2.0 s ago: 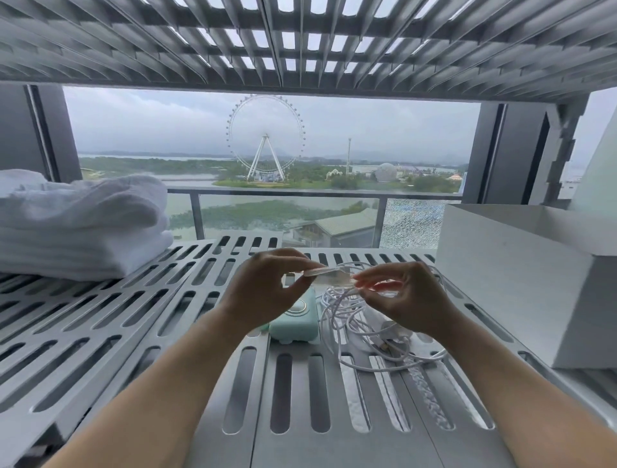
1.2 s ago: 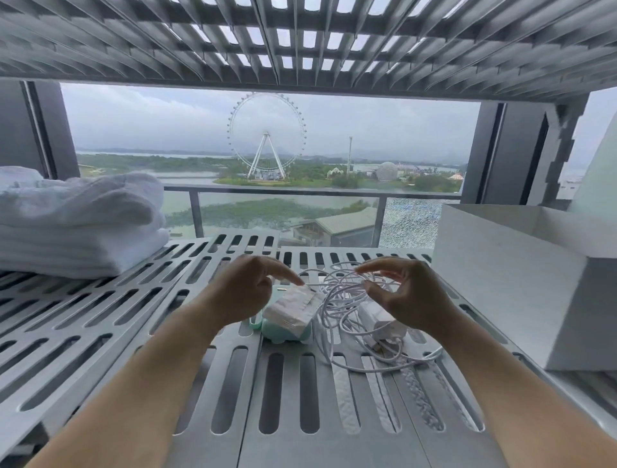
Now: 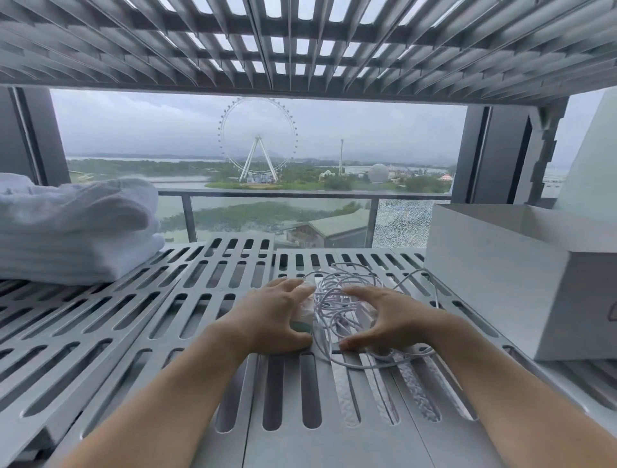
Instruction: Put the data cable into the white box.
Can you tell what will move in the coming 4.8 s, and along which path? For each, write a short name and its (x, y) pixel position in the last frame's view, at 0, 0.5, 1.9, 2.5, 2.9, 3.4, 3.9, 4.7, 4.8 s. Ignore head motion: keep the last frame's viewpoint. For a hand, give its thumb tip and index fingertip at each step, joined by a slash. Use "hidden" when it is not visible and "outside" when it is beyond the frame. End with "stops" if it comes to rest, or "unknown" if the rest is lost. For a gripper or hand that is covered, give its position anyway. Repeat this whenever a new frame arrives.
tangled white cable with charger: (359, 316) (363, 312) (398, 279) (534, 189) (576, 210) (552, 231) (542, 259) (528, 263) (521, 263)
left hand: (316, 334)/(321, 277) (317, 330)/(321, 284) (382, 301)/(367, 229) (517, 220)/(527, 161) (565, 221)/(572, 194) (543, 232)/(566, 219) (555, 253)/(560, 223) (506, 242)/(520, 210) (513, 245)/(514, 210)
right hand: (340, 348)/(335, 286) (355, 332)/(345, 288) (403, 277)/(378, 244) (564, 204)/(541, 166) (616, 224)/(589, 194) (584, 241)/(557, 211) (589, 263)/(554, 253) (531, 240)/(516, 231) (521, 243)/(508, 238)

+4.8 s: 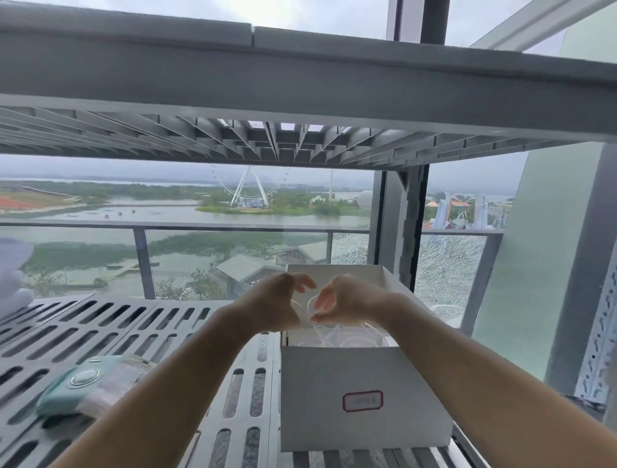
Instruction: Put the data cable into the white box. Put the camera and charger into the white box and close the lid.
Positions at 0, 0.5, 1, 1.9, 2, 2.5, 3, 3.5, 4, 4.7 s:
tangled white cable with charger: (335, 331) (353, 328) (351, 317) stops
mint green camera: (82, 385) (82, 385) (82, 385) (82, 385) (82, 385) (94, 380) (157, 299) (313, 288) (329, 312) (321, 351)
small clear plastic bag: (116, 388) (116, 388) (116, 388) (116, 388) (113, 385) (139, 367) (219, 290) (349, 289) (350, 323) (347, 348)
left hand: (301, 320)/(315, 283) (303, 307)/(324, 286) (310, 305)/(322, 291) (75, 386)/(94, 359) (79, 402)/(100, 363) (90, 385)/(103, 362) (162, 306)/(168, 273) (324, 296)/(324, 276) (338, 313)/(345, 293) (322, 335)/(337, 311)
right hand: (309, 318)/(312, 309) (391, 329)/(397, 342) (345, 313)/(344, 314) (79, 393)/(95, 363) (67, 413)/(97, 371) (131, 365)/(124, 363) (209, 288)/(209, 283) (353, 293)/(338, 294) (355, 321)/(344, 322) (356, 355)/(362, 357)

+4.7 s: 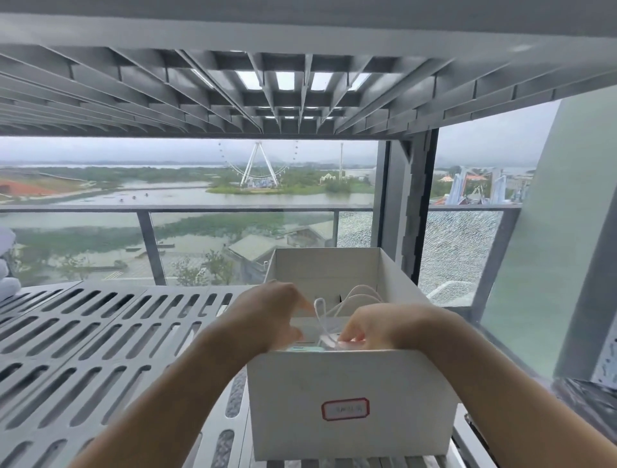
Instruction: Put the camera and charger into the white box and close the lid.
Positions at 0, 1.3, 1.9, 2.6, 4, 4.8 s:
white box with red label: (349, 369) (350, 372) (336, 384) (340, 400) outside outside
left hand: (304, 330)/(322, 302) (319, 327)/(315, 342) (322, 379)/(304, 356) (346, 457)/(304, 385) outside/(293, 462) unknown
right hand: (342, 351)/(351, 352) (341, 321)/(346, 329) (332, 410)/(367, 364) (350, 451)/(366, 376) outside/(340, 437) unknown

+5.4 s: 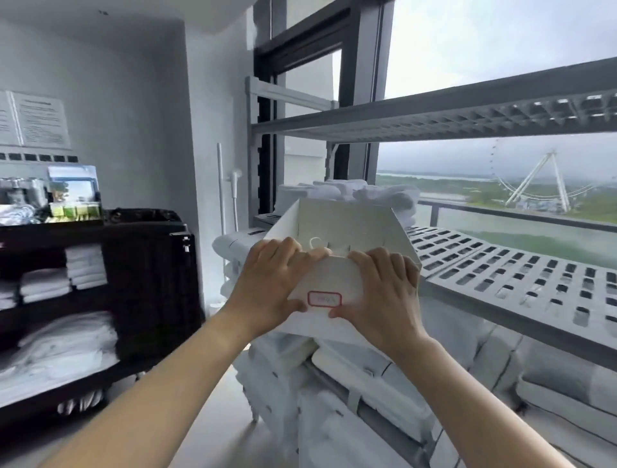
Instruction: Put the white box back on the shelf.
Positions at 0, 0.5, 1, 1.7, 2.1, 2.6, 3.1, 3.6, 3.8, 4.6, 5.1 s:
white box with red label: (335, 272) (239, 255) (219, 210) (194, 164) (196, 160) (199, 153) (195, 141) (195, 140) (195, 139) (194, 130) (192, 124)
left hand: (304, 311)/(319, 249) (221, 290)/(223, 237) (205, 231)/(207, 193) (193, 163)/(186, 144) (194, 145)/(190, 138) (195, 135)/(193, 128) (189, 126)/(188, 121) (188, 124)/(188, 119) (188, 125)/(188, 119) (186, 114)/(185, 107) (186, 110)/(183, 104)
right hand: (329, 319)/(353, 258) (238, 293)/(254, 240) (216, 233)/(228, 197) (191, 178)/(200, 146) (192, 164)/(209, 141) (198, 138)/(208, 131) (192, 129)/(203, 123) (191, 127)/(200, 119) (190, 127)/(200, 119) (189, 117)/(196, 107) (186, 113)/(194, 103)

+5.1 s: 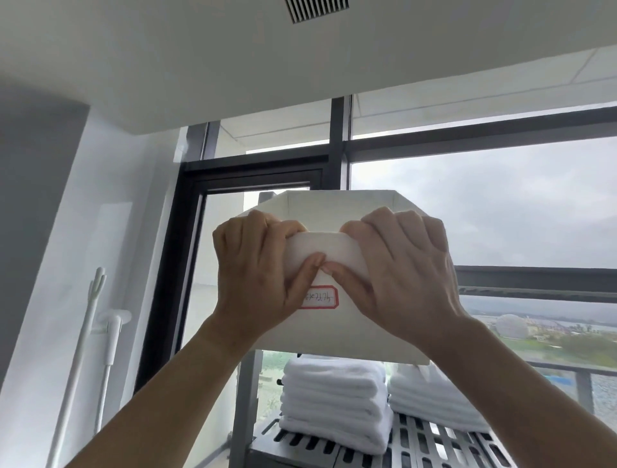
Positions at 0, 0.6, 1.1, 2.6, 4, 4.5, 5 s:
white box with red label: (330, 280) (345, 253) (353, 243) (334, 232) (324, 238) stops
left hand: (317, 242)/(293, 225) (337, 235)/(325, 206) (347, 256)/(343, 218) (322, 259)/(324, 237) (319, 245)/(322, 239) (331, 229)/(329, 211) (329, 225)/(320, 199)
right hand: (327, 251)/(350, 229) (346, 235)/(362, 215) (357, 235)/(359, 208) (337, 262)/(337, 239) (329, 243)/(327, 238) (334, 225)/(334, 218) (329, 219)/(329, 207)

